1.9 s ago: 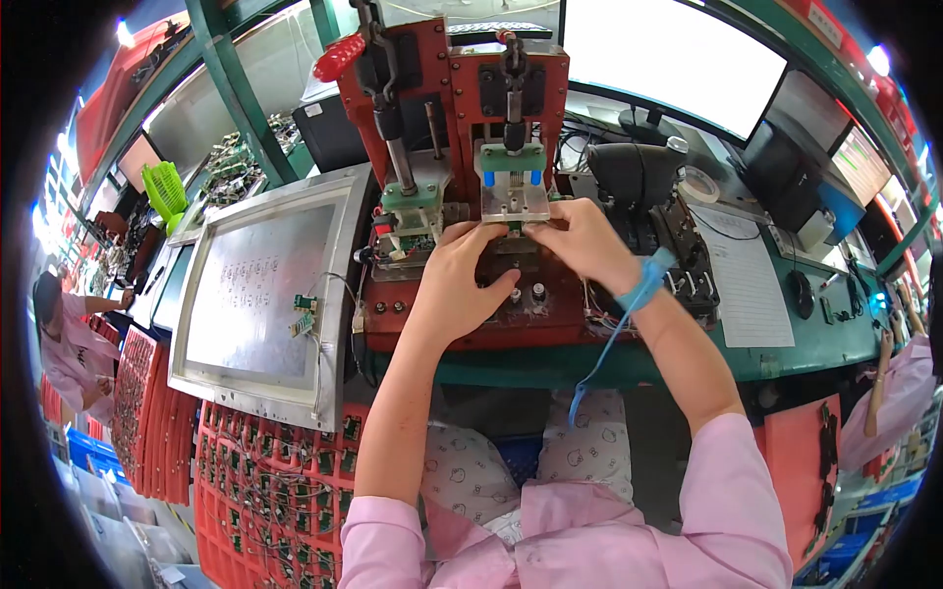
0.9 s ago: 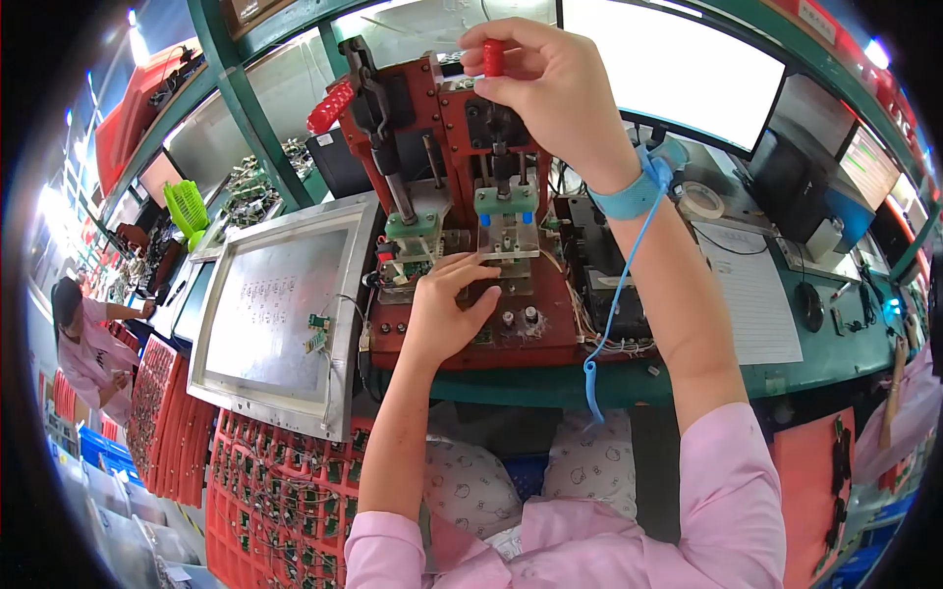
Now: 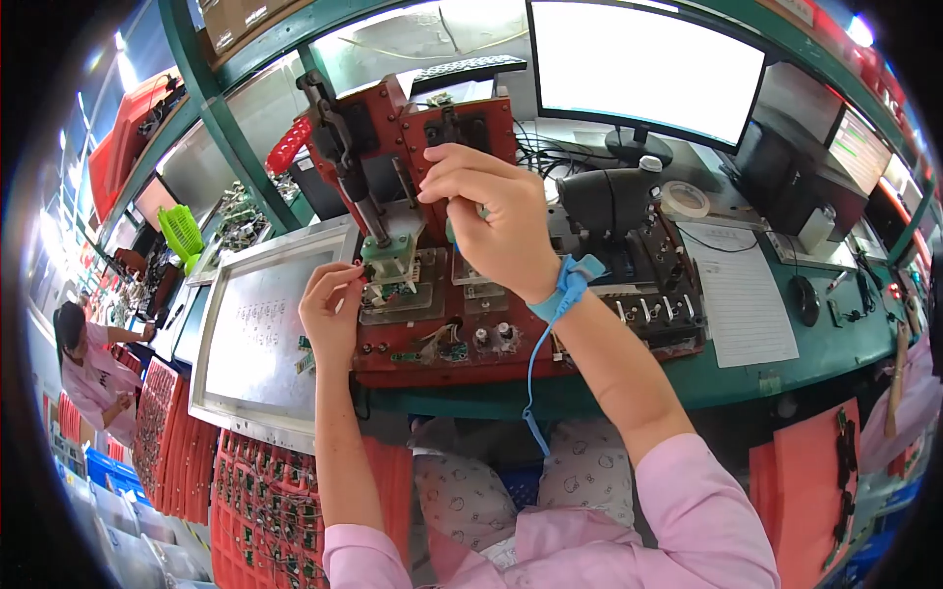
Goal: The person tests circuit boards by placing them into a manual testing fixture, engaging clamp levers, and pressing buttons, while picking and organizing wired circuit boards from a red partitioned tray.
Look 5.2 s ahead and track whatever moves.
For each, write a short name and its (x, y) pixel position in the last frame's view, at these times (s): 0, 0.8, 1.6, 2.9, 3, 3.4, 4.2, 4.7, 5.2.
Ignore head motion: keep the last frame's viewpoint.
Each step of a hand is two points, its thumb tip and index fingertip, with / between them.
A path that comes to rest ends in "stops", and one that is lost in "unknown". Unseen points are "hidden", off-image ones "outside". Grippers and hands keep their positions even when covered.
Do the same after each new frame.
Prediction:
toggle clamp lever with red handle: (446, 188) (450, 186) (458, 185) (459, 183) (458, 185) (453, 187) (453, 186) (458, 181) (436, 56)
left hand: (361, 287)/(362, 273) (358, 287)/(362, 275) (361, 285)/(361, 275) (360, 291)/(362, 272) (356, 286)/(358, 270) (364, 286)/(364, 275) (360, 289)/(362, 276) (359, 286)/(360, 275) (501, 321)/(490, 294)
right hand: (458, 200)/(429, 205) (452, 204)/(429, 210) (447, 193)/(425, 184) (451, 188)/(439, 195) (451, 190)/(440, 194) (454, 193)/(440, 198) (454, 196)/(440, 197) (444, 184)/(435, 186) (417, 86)/(413, 75)

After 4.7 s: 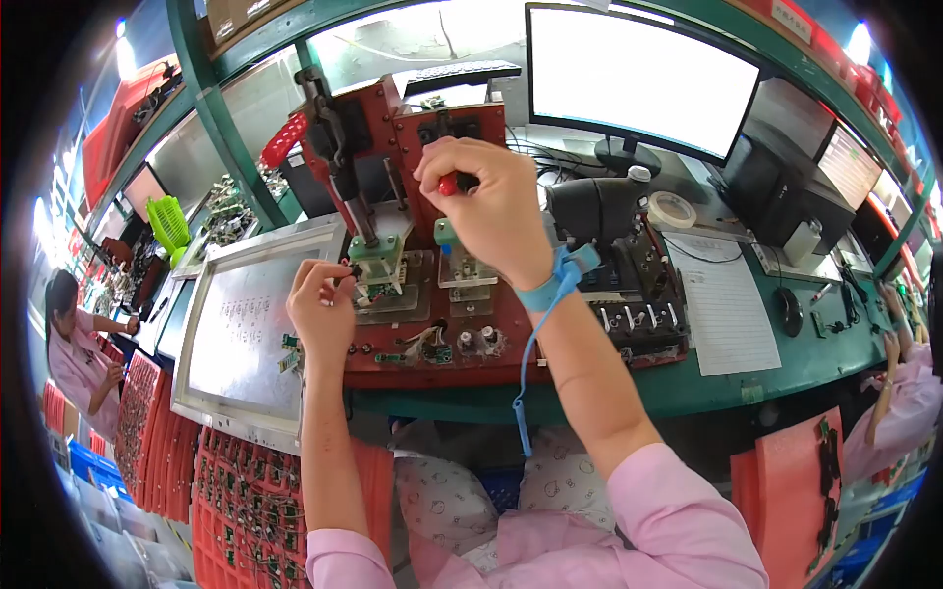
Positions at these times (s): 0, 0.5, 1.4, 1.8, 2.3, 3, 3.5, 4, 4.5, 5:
toggle clamp lever with red handle: (449, 184) (435, 59) (440, 183) (440, 183) (440, 188) (448, 187) (426, 58) (439, 90) (445, 100) (445, 100)
left hand: (346, 286)/(347, 275) (486, 324)/(477, 298) (342, 286)/(342, 272) (350, 286)/(349, 281) (350, 284)/(346, 284) (347, 288)/(346, 279) (468, 290)/(447, 288) (469, 278)/(449, 283) (471, 276)/(451, 289) (462, 283)/(448, 284)
right hand: (436, 186)/(427, 188) (415, 88)/(412, 76) (435, 203)/(423, 215) (426, 201)/(426, 216) (437, 205)/(421, 215) (424, 190)/(411, 195) (393, 60)/(394, 63) (412, 65)/(422, 80) (462, 88)/(468, 79) (490, 274)/(497, 268)

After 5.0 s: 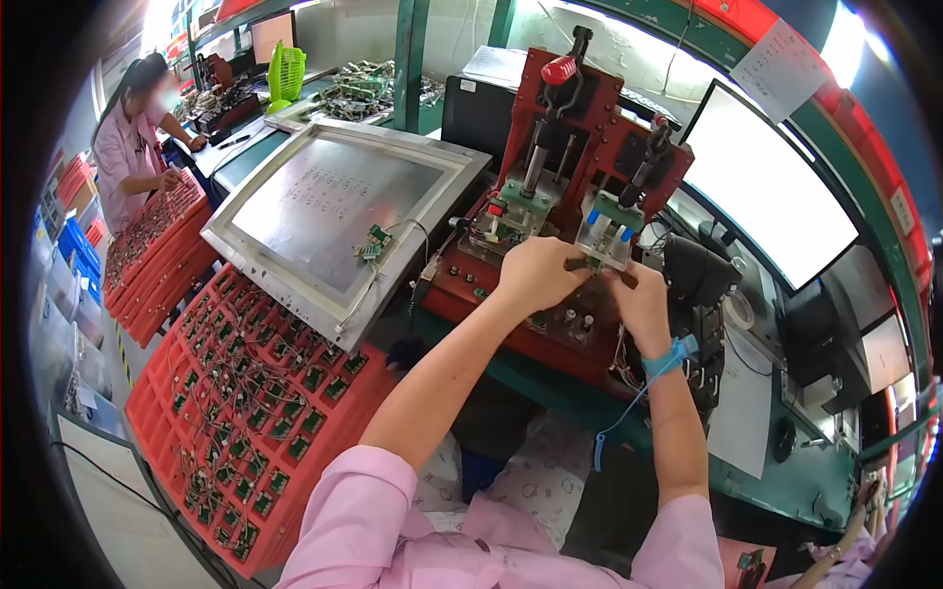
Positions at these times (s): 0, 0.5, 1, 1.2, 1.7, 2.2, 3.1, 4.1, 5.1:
toggle clamp lever with red handle: (662, 128) (662, 128) (662, 128) (662, 128) (662, 128) (662, 128) (662, 128) (662, 128) (660, 177)
small green wired circuit board: (592, 264) (577, 283) (652, 308) (652, 307) (658, 305) (667, 303) hidden hidden hidden
small green wired circuit board: (370, 250) (370, 250) (370, 250) (369, 253) (518, 243) (602, 302) (594, 267) (591, 267) (607, 262)
left hand: (583, 271)/(566, 265) (571, 270)/(559, 281) (351, 242)/(350, 229) (360, 263)/(360, 251) (491, 260)/(505, 221) (591, 307)/(600, 291) (573, 301)/(583, 264) (571, 300)/(580, 265) (535, 267)/(544, 248)
right hand: (605, 277)/(610, 275) (572, 301)/(572, 301) (679, 323)/(676, 311) (673, 314)/(673, 293) (609, 345)/(618, 270) (608, 328)/(605, 282) (597, 279)/(599, 253) (608, 281)/(610, 283) (654, 189)/(649, 171)

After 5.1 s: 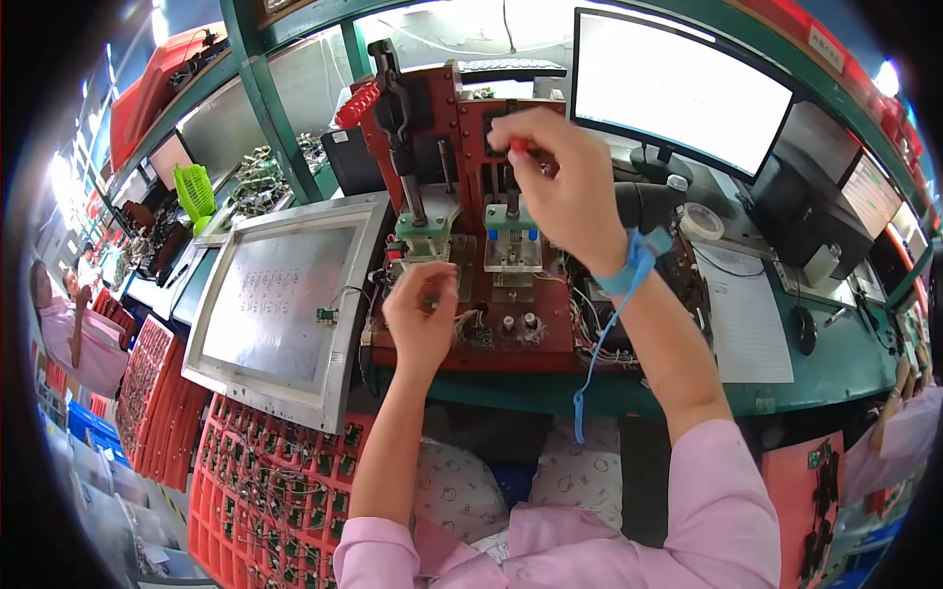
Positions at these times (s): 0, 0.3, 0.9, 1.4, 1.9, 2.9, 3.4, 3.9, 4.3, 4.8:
toggle clamp lever with red handle: (519, 149) (514, 175) stops
left hand: (453, 292)/(452, 270) (377, 266)/(380, 242) (383, 258)/(382, 252) unknown
right hand: (521, 164)/(500, 151) (514, 187)/(497, 185) (505, 188)/(495, 184) stops

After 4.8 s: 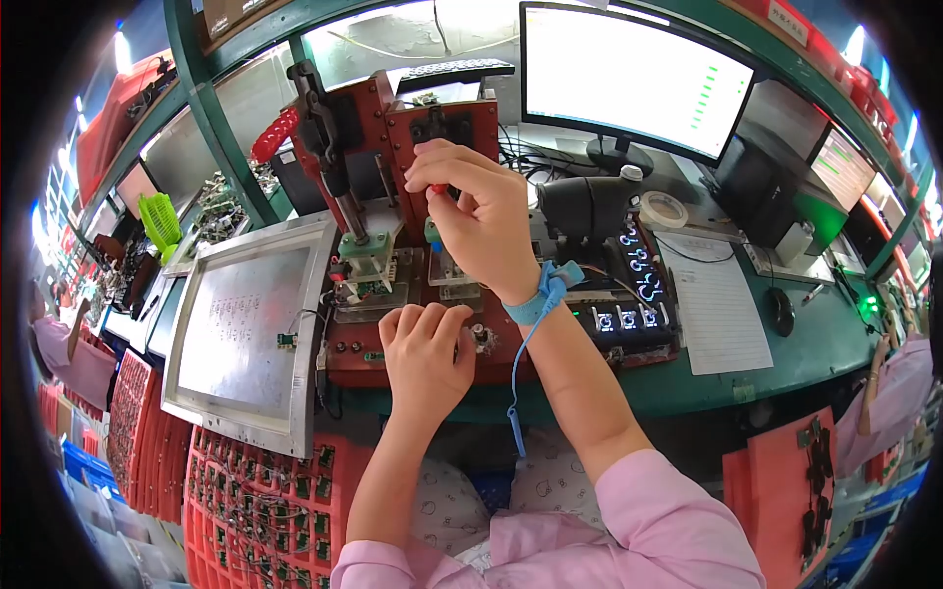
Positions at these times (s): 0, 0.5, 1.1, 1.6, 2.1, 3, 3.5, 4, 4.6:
left hand: (460, 331)/(467, 311) (454, 338)/(462, 322) (455, 347)/(463, 337) (449, 344)/(456, 329) (449, 349)/(456, 333) (476, 334)/(478, 327) (483, 333)/(489, 328) (475, 336)/(481, 331) (457, 341)/(470, 330)

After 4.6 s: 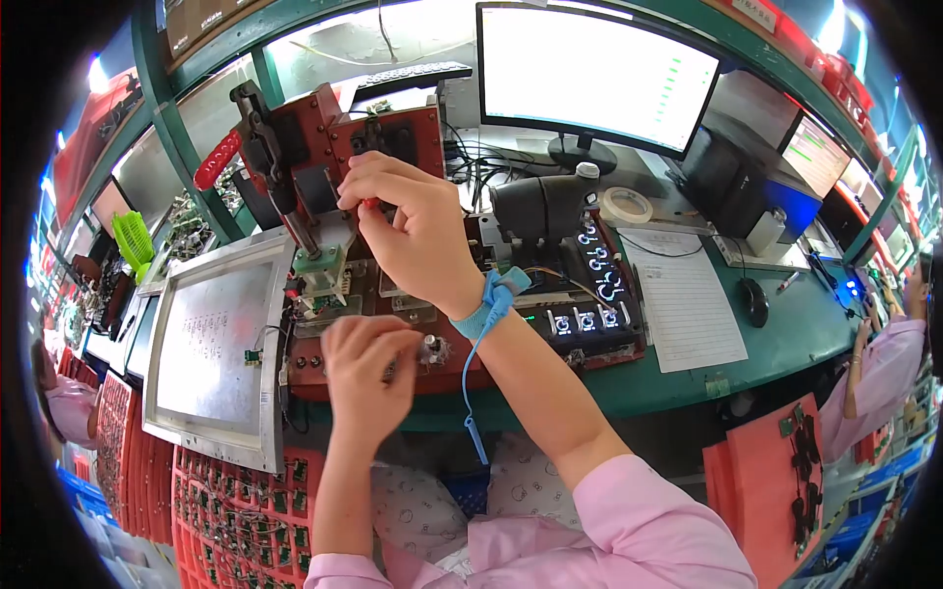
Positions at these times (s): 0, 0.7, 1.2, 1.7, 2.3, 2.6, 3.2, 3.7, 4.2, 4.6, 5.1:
toggle clamp lever with red handle: (370, 203) (374, 204) (378, 204) (381, 202) (377, 175) stops
left hand: (407, 352)/(418, 341) (297, 300)/(295, 283) (296, 300)/(296, 286) (296, 307)/(294, 289) (294, 320)/(287, 298) (295, 364)/(290, 363) (292, 366)/(294, 359) (289, 368)/(296, 357) (290, 367)/(293, 364) (294, 366)/(295, 361) (297, 363)/(294, 357)
right hand: (367, 215)/(348, 217) (367, 213)/(346, 214) (370, 218)/(352, 214) (368, 219)/(347, 218) (356, 247)/(333, 244) (321, 360)/(323, 361) (306, 356)/(312, 357) (308, 361)/(317, 363) (304, 357)/(310, 357) stops

